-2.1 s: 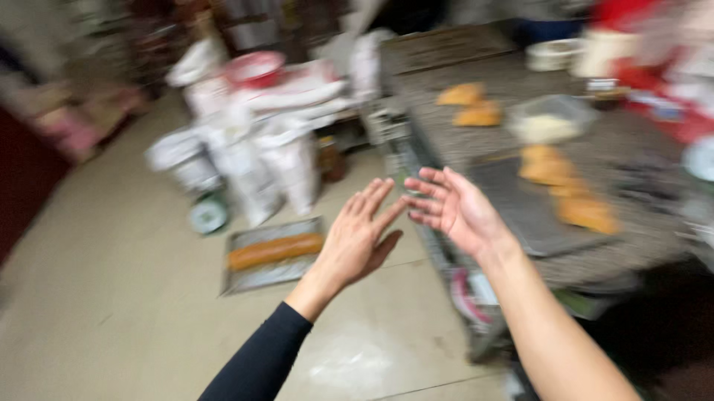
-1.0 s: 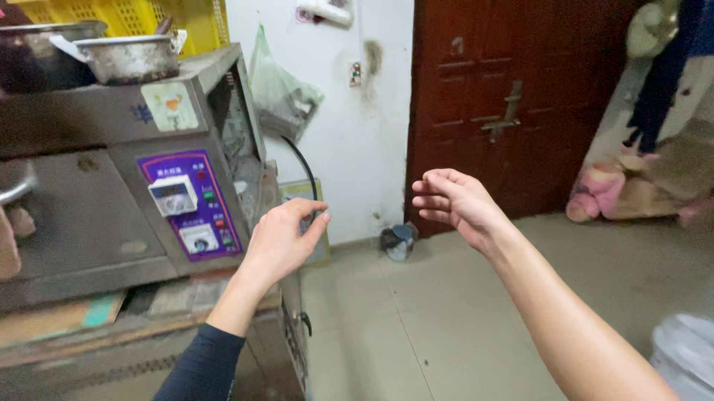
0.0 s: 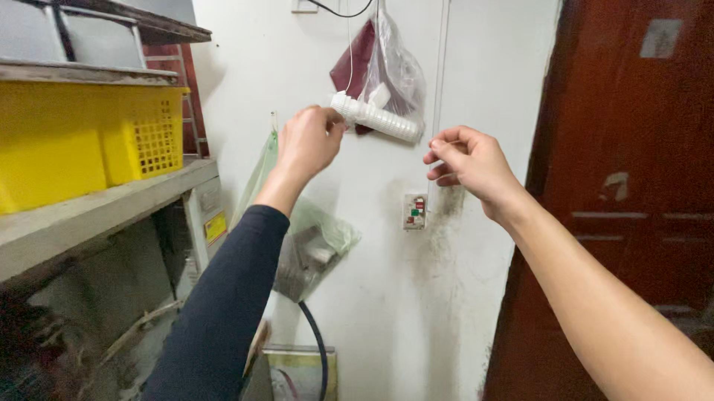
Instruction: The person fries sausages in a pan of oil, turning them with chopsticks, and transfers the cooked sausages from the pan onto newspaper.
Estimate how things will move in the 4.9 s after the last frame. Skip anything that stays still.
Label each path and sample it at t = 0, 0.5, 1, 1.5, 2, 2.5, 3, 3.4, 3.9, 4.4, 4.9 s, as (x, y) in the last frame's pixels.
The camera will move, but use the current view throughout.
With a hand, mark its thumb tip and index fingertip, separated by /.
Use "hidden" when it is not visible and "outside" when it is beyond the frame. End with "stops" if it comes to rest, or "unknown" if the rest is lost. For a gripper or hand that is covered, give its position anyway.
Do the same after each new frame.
left hand: (338, 128)/(338, 125) (341, 86)/(337, 84) (354, 106)/(355, 104) (448, 162)/(438, 136) outside unknown
right hand: (436, 141)/(431, 148) (395, 104)/(390, 109) (395, 119)/(389, 125) (493, 197)/(478, 203) outside unknown

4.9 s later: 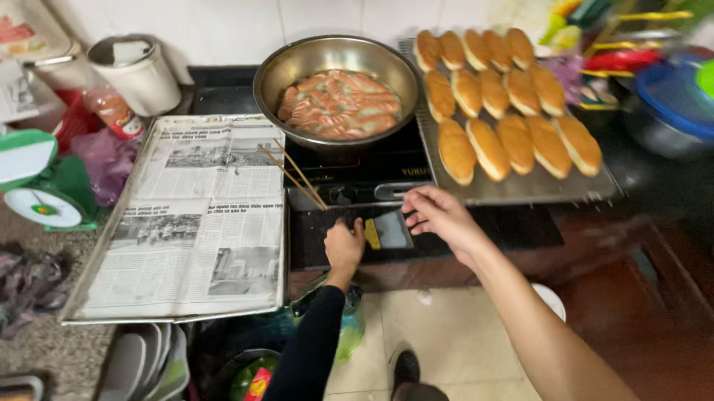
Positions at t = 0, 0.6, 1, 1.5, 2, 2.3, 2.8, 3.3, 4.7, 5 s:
wooden chopsticks: (296, 176) (296, 176) (296, 176) (283, 182) (242, 183) (251, 161) (255, 87) (295, 71) (267, 97) (273, 104)
left hand: (359, 219)/(347, 225) (353, 205)/(336, 206) (305, 204)/(301, 215) (296, 211)/(304, 214) (225, 255)/(237, 244) (239, 209)/(230, 183) (278, 46)/(269, 61) (303, 58)/(295, 63) (267, 86)/(265, 100) (273, 93)/(270, 111)
right hand: (413, 197)/(405, 200) (402, 178)/(394, 188) (373, 186)/(370, 200) (348, 202)/(342, 214) (232, 181)/(220, 199) (260, 138)/(248, 158) (344, 92)/(325, 110) (420, 53)/(409, 63) (382, 53)/(372, 63) (380, 57)/(374, 64)

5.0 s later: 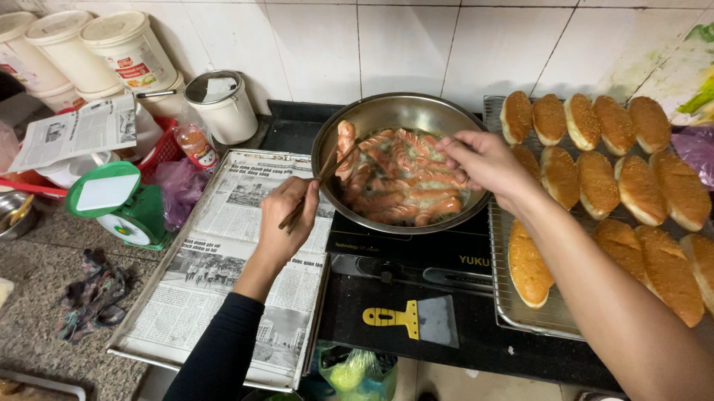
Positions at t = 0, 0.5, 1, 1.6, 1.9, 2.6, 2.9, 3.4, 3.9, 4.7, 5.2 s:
wooden chopsticks: (317, 186) (319, 184) (319, 185) (321, 185) (321, 183) (323, 179) (326, 180) (324, 185) (330, 190) (242, 203) (301, 200)
scored sausage: (346, 149) (348, 149) (347, 151) (346, 153) (347, 150) (350, 147) (351, 145) (345, 147) (342, 153) (273, 202) (319, 215)
left hand: (315, 181)/(311, 196) (317, 182)/(314, 193) (319, 183)/(312, 200) (318, 183)/(313, 196) (318, 182)/(314, 194) (319, 179)/(314, 194) (321, 180)/(318, 192) (324, 184)/(321, 190) (337, 187)/(329, 192) (238, 194)/(244, 201) (300, 186)/(300, 202)
right hand: (444, 148)/(438, 152) (450, 145)/(441, 151) (448, 143)/(441, 151) (444, 146)/(438, 154) (441, 151)/(437, 159) (441, 151)/(440, 164) (440, 155)/(443, 164) (442, 149)/(450, 160) (440, 154)/(446, 159) (370, 155)/(381, 162) (406, 175)/(418, 185)

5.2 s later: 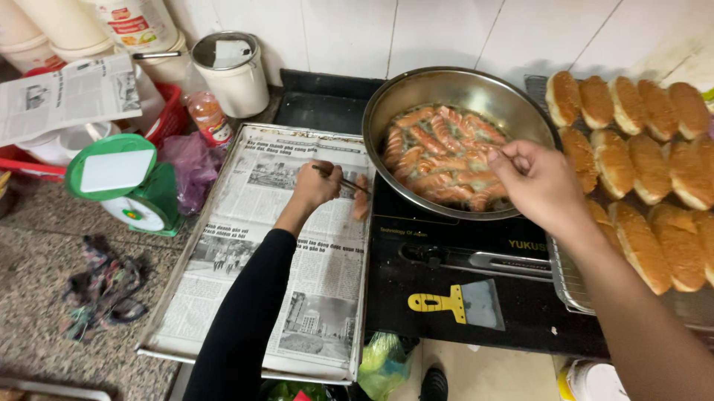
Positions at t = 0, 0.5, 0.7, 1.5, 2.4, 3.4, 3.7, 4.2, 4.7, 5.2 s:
wooden chopsticks: (341, 180) (296, 157) (329, 135) (446, 158) (405, 154) (396, 159) (394, 159) (393, 159) (383, 155) (388, 162)
scored sausage: hidden hidden hidden hidden (436, 123) (423, 127) (422, 128) (414, 127) (416, 120) (407, 126)
left hand: (340, 166)/(338, 183) (304, 144)/(300, 157) (347, 124)/(340, 130) (462, 158)/(443, 149) (407, 153)/(396, 159) (397, 159)/(390, 163) (395, 158)/(388, 163) (395, 156)/(383, 164) (386, 152)/(375, 166) (396, 161)/(384, 167)
right hand: (492, 157)/(498, 168) (525, 144)/(530, 155) (535, 142)/(537, 152) (569, 158)/(567, 165) (520, 143)/(521, 148) (508, 144)/(509, 144) (505, 146)/(507, 146) (513, 142)/(514, 146) (510, 142)/(510, 144) (508, 142)/(508, 148)

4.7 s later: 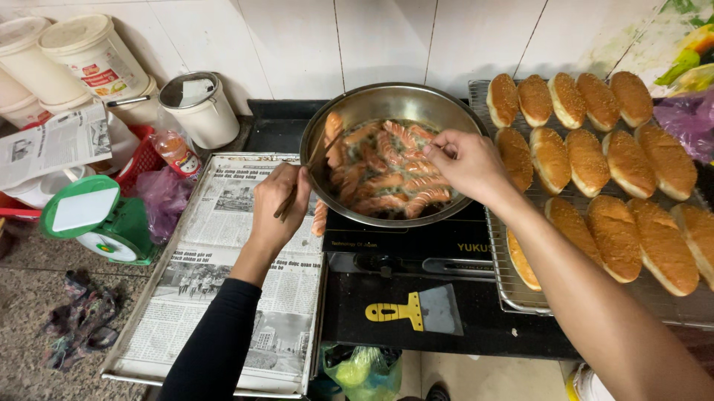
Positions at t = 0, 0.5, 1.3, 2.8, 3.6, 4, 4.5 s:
wooden chopsticks: (306, 174) (311, 180) (312, 171) (261, 205) (380, 155) (387, 154) (333, 139)
scored sausage: (334, 139) (325, 146) (336, 130) (308, 218) stops
left hand: (307, 171)/(301, 185) (317, 179)/(309, 185) (309, 172)/(306, 176) (257, 195)/(264, 204) (392, 152)/(378, 142) (398, 149)/(386, 154) (340, 133)/(337, 137)
right hand: (427, 150)/(433, 152) (426, 151)/(432, 156) (420, 153)/(424, 157) (423, 150)/(426, 156) (478, 160)/(481, 166) (482, 164)/(485, 171) (458, 147)/(461, 155)

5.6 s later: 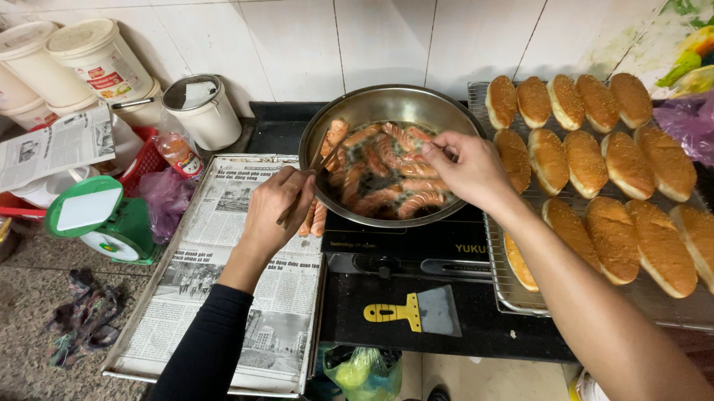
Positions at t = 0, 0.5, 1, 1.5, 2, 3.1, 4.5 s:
wooden chopsticks: (310, 178) (309, 178) (303, 182) (308, 178) (308, 181) (304, 185) (238, 180)
scored sausage: (334, 144) (331, 144) (326, 147) (329, 150) (334, 142) (324, 153) (270, 137)
left hand: (312, 180)/(311, 177) (309, 181)/(309, 180) (305, 183)/(303, 184) (309, 181)/(304, 189) (313, 180)/(306, 188) (308, 183)/(301, 189) (232, 176)/(232, 195)
right hand: (425, 150)/(428, 154) (422, 151)/(426, 157) (415, 151)/(423, 156) (415, 155)/(422, 160) (421, 164)/(429, 168) (408, 268)/(409, 249) (388, 190)/(394, 186)

